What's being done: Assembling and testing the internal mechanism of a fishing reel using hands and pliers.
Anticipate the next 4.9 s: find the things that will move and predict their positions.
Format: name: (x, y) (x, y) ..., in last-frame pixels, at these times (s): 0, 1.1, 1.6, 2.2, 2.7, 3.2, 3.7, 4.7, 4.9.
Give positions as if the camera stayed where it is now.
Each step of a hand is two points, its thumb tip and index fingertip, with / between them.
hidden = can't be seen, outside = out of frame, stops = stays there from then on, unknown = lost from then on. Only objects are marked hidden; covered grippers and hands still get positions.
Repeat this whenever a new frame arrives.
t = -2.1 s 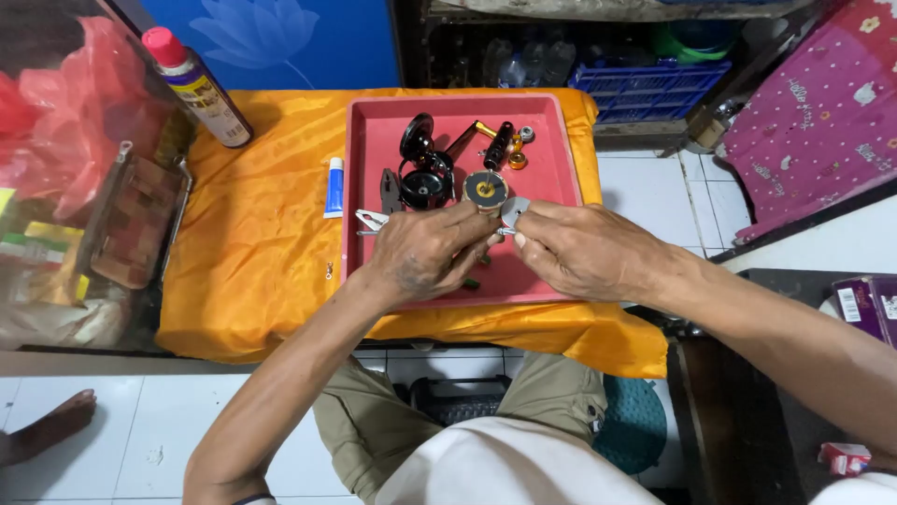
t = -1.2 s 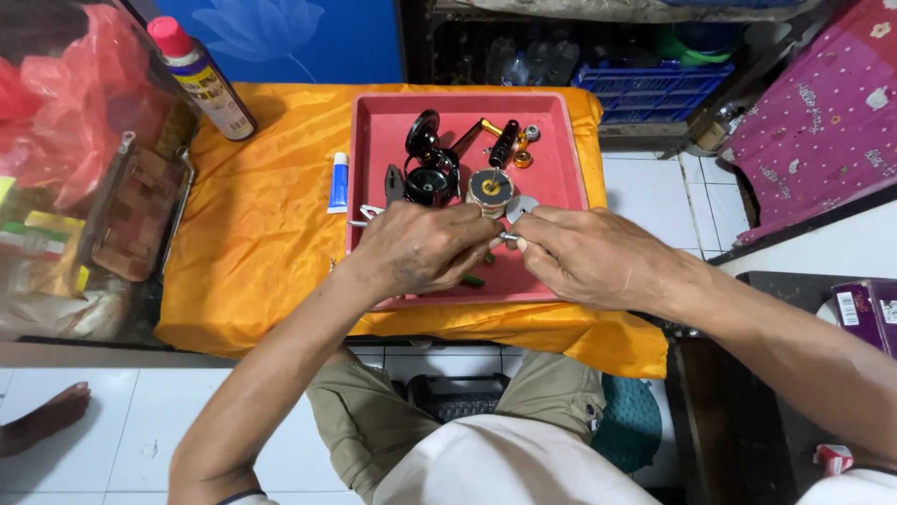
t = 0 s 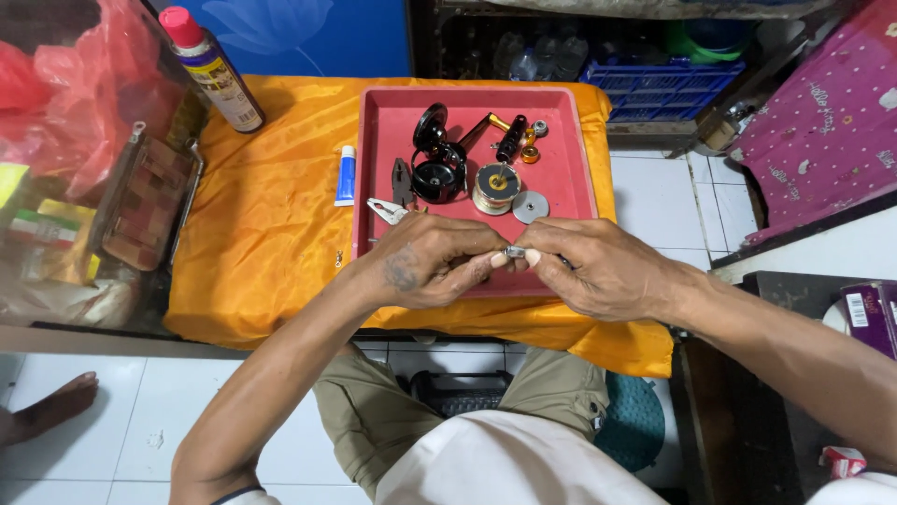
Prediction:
thin metal tool: hidden (366, 206) (364, 205) (369, 215) (377, 220) (378, 218) (365, 206) (515, 277) (519, 281)
small metal pinion gear: (514, 252) (507, 240) (506, 245) (518, 251) (521, 251) (516, 243) (503, 239) (528, 283) (531, 288)
left hand: (503, 256)/(494, 271) (501, 242)/(499, 242) (504, 247)/(505, 241) (506, 254)/(491, 252) (511, 251)/(497, 254) (508, 246)/(505, 243) (499, 241)/(501, 230) (516, 289)/(491, 279) (520, 295)/(490, 285)
right hand: (530, 252)/(517, 266) (540, 251)/(527, 252) (537, 256)/(531, 261) (540, 262)/(545, 271) (539, 251)/(536, 274) (532, 241)/(533, 263) (547, 240)/(561, 255) (525, 299)/(517, 277) (527, 302)/(523, 280)

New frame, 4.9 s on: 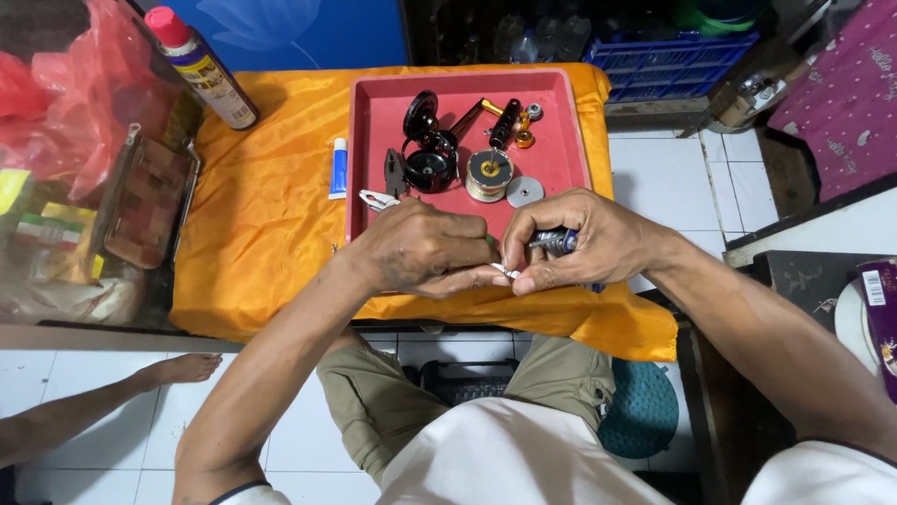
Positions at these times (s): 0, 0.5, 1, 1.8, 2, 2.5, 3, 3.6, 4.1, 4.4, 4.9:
thin metal tool: (500, 268) (498, 260) (490, 243) (489, 252) (488, 248) (347, 232) (355, 231) (350, 223) (332, 227) (339, 230) (340, 224)
blue rectangular tool: (558, 241) (559, 246) (558, 228) (565, 241) (566, 243) (552, 234) (557, 215) (555, 225) (546, 237) (545, 234) (543, 227)
small metal pinion gear: (513, 275) (513, 273) (508, 248) hidden hidden hidden hidden hidden hidden (487, 229) (485, 221)
left hand: (501, 282)/(473, 273) (502, 271)/(462, 256) (483, 250)/(461, 246) (484, 256)/(471, 255) (484, 251)/(469, 254) (481, 232)/(484, 223) (481, 233)/(490, 228) (479, 233)/(482, 237) (472, 235)/(464, 239) (474, 240)/(463, 241) (471, 229)/(467, 230)
right hand: (510, 289)/(505, 268) (512, 295)/(512, 274) (509, 259)/(513, 243) (499, 258)/(498, 248) (499, 248)/(496, 246) (498, 229)/(489, 226) (497, 226)/(487, 220) (495, 238)/(492, 231) (497, 233)/(482, 229) (488, 230)/(480, 219) (487, 229)/(488, 207)

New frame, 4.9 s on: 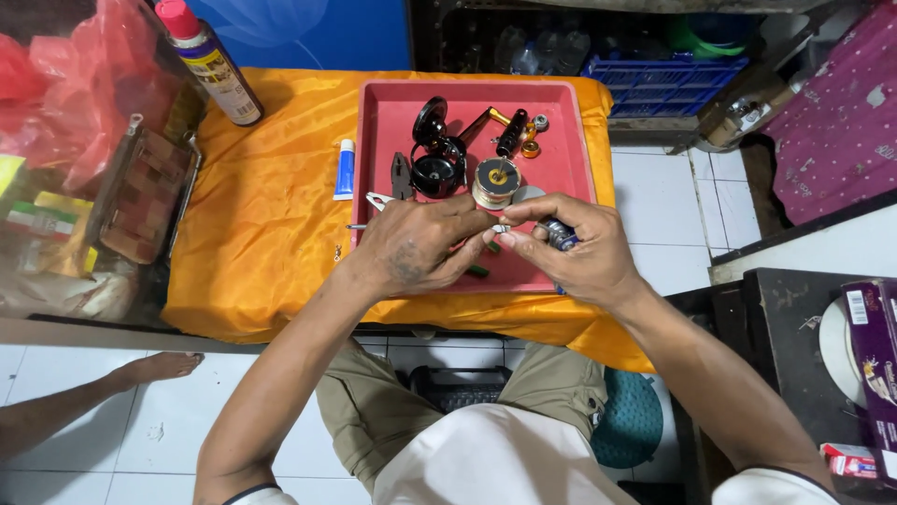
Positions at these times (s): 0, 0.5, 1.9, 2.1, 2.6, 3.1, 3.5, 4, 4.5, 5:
thin metal tool: (357, 226) (359, 220) (357, 199) (354, 198) (345, 202) (345, 203) (337, 203) (345, 210) (349, 223) (350, 224)
blue rectangular tool: (559, 237) (564, 242) (556, 256) (556, 258) hidden hidden hidden (564, 272) (552, 297) (529, 311)
left hand: (490, 236)/(483, 237) (491, 236)/(485, 239) (494, 237)/(477, 234) (491, 236)/(469, 238) (485, 237)/(457, 243) (496, 241)/(463, 246) (490, 240)/(456, 246) (498, 246)/(467, 250) stops
right hand: (502, 237)/(505, 215) (505, 242)/(510, 218) (500, 238)/(493, 228) (495, 247)/(487, 223) (519, 239)/(512, 243) (516, 246)/(508, 240) (518, 243)/(490, 240) (514, 238)/(500, 255) (520, 233)/(502, 258) (517, 241)/(493, 262)

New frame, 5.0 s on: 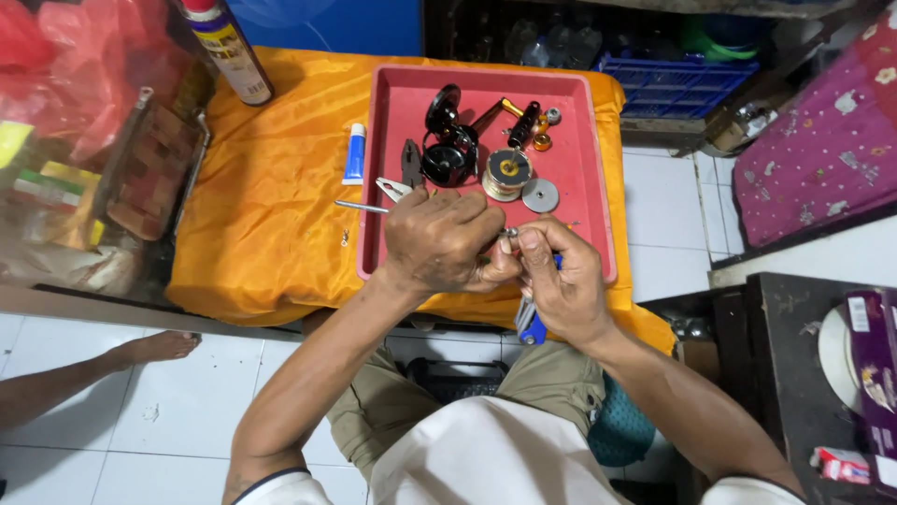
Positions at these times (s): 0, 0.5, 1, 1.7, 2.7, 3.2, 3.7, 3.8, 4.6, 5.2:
thin metal tool: (363, 206) (358, 193) (353, 195) (371, 207) hidden hidden (470, 202) (476, 201) (513, 223) (501, 187)
blue rectangular tool: (540, 302) (560, 288) (564, 248) (567, 300) (568, 256) (545, 240) (526, 226) (538, 228) (553, 240) (537, 241)
small metal pinion gear: (510, 233) (501, 233) (502, 237) (504, 242) (472, 227) (467, 189) (476, 195) (481, 197) (528, 221) hidden
left hand: (505, 237)/(482, 238) (491, 237)/(473, 235) (489, 242)/(477, 232) (495, 251)/(484, 245) (465, 231)/(466, 247) (458, 192)/(472, 224) (463, 209)/(472, 239) (469, 212)/(472, 239) (506, 233)/(504, 230) (498, 198)/(490, 184)
right hand: (531, 231)/(505, 250) (518, 225)/(499, 241) (521, 229)/(501, 240) (522, 231)/(508, 261) (522, 209)/(516, 231) (494, 213)/(491, 203) (503, 215)/(495, 194) (503, 213)/(497, 184) (523, 222)/(517, 217) (547, 161)/(538, 152)

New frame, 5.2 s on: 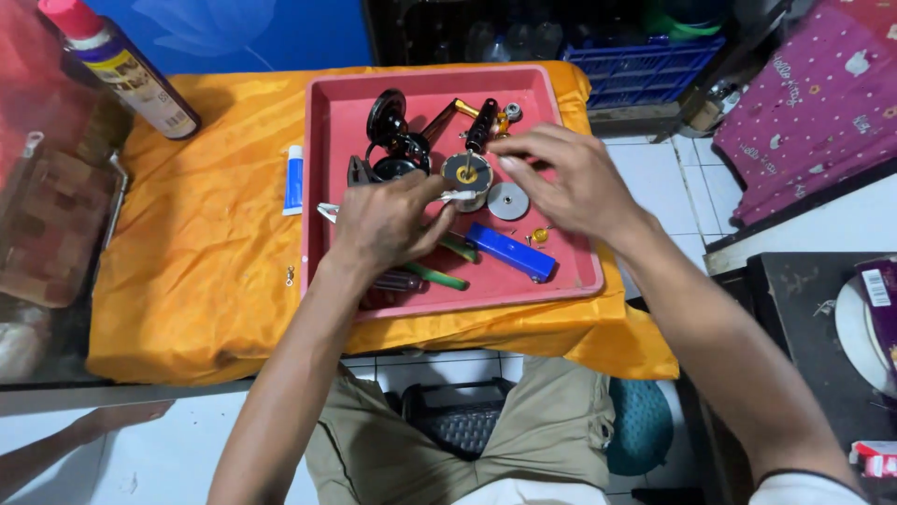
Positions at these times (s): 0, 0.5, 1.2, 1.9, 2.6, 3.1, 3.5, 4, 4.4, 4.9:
thin metal tool: (455, 195) (445, 209) (441, 210) (440, 211) (443, 212) (444, 213) (445, 213) (368, 117) (335, 153) (322, 134)
left hand: (453, 208)/(443, 193) (457, 220)/(465, 174) (458, 224)/(470, 173) (456, 224)/(470, 172) (457, 224)/(469, 174) (457, 223)/(468, 177) (456, 226)/(469, 176) (368, 140)/(375, 95) (329, 131)/(321, 92) (322, 124)/(332, 105)
right hand: (500, 158)/(489, 150) (465, 150)/(455, 138) (466, 157)/(453, 151) (462, 165)/(461, 153) (466, 172)/(459, 160) (459, 170)/(458, 158) (460, 166)/(457, 157) (464, 174)/(464, 163) stops

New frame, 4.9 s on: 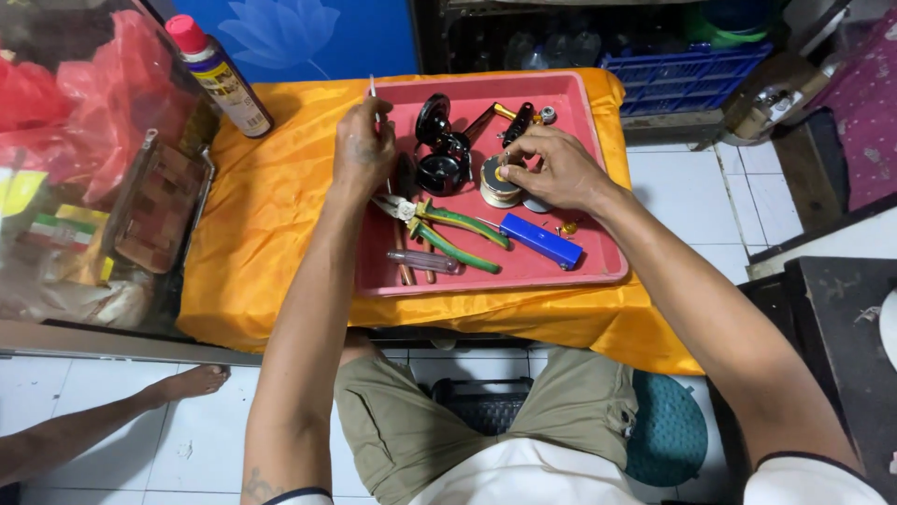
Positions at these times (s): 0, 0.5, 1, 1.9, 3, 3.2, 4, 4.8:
thin metal tool: (380, 133) (380, 152) (381, 177) stops
fishing reel spool: (500, 181) (500, 181) (500, 181) (500, 181) (502, 175) (506, 180) (504, 181) (521, 156)
clear-handled screwdriver: (423, 261) (423, 261) (433, 266) hidden (388, 173) stops
left hand: (379, 126)/(388, 109) (387, 166)/(385, 153) (418, 282)/(423, 257) (383, 173)/(388, 166) (474, 164)/(472, 139) (490, 181)/(488, 159) (505, 181)/(486, 154) (501, 208)/(494, 171)
right hand: (502, 170)/(505, 164) (509, 171)/(507, 157) (510, 174)/(510, 163) (524, 169)/(515, 148) (497, 204)/(493, 147) (499, 209)/(494, 154) (515, 211)/(503, 160) (512, 179)/(520, 150)

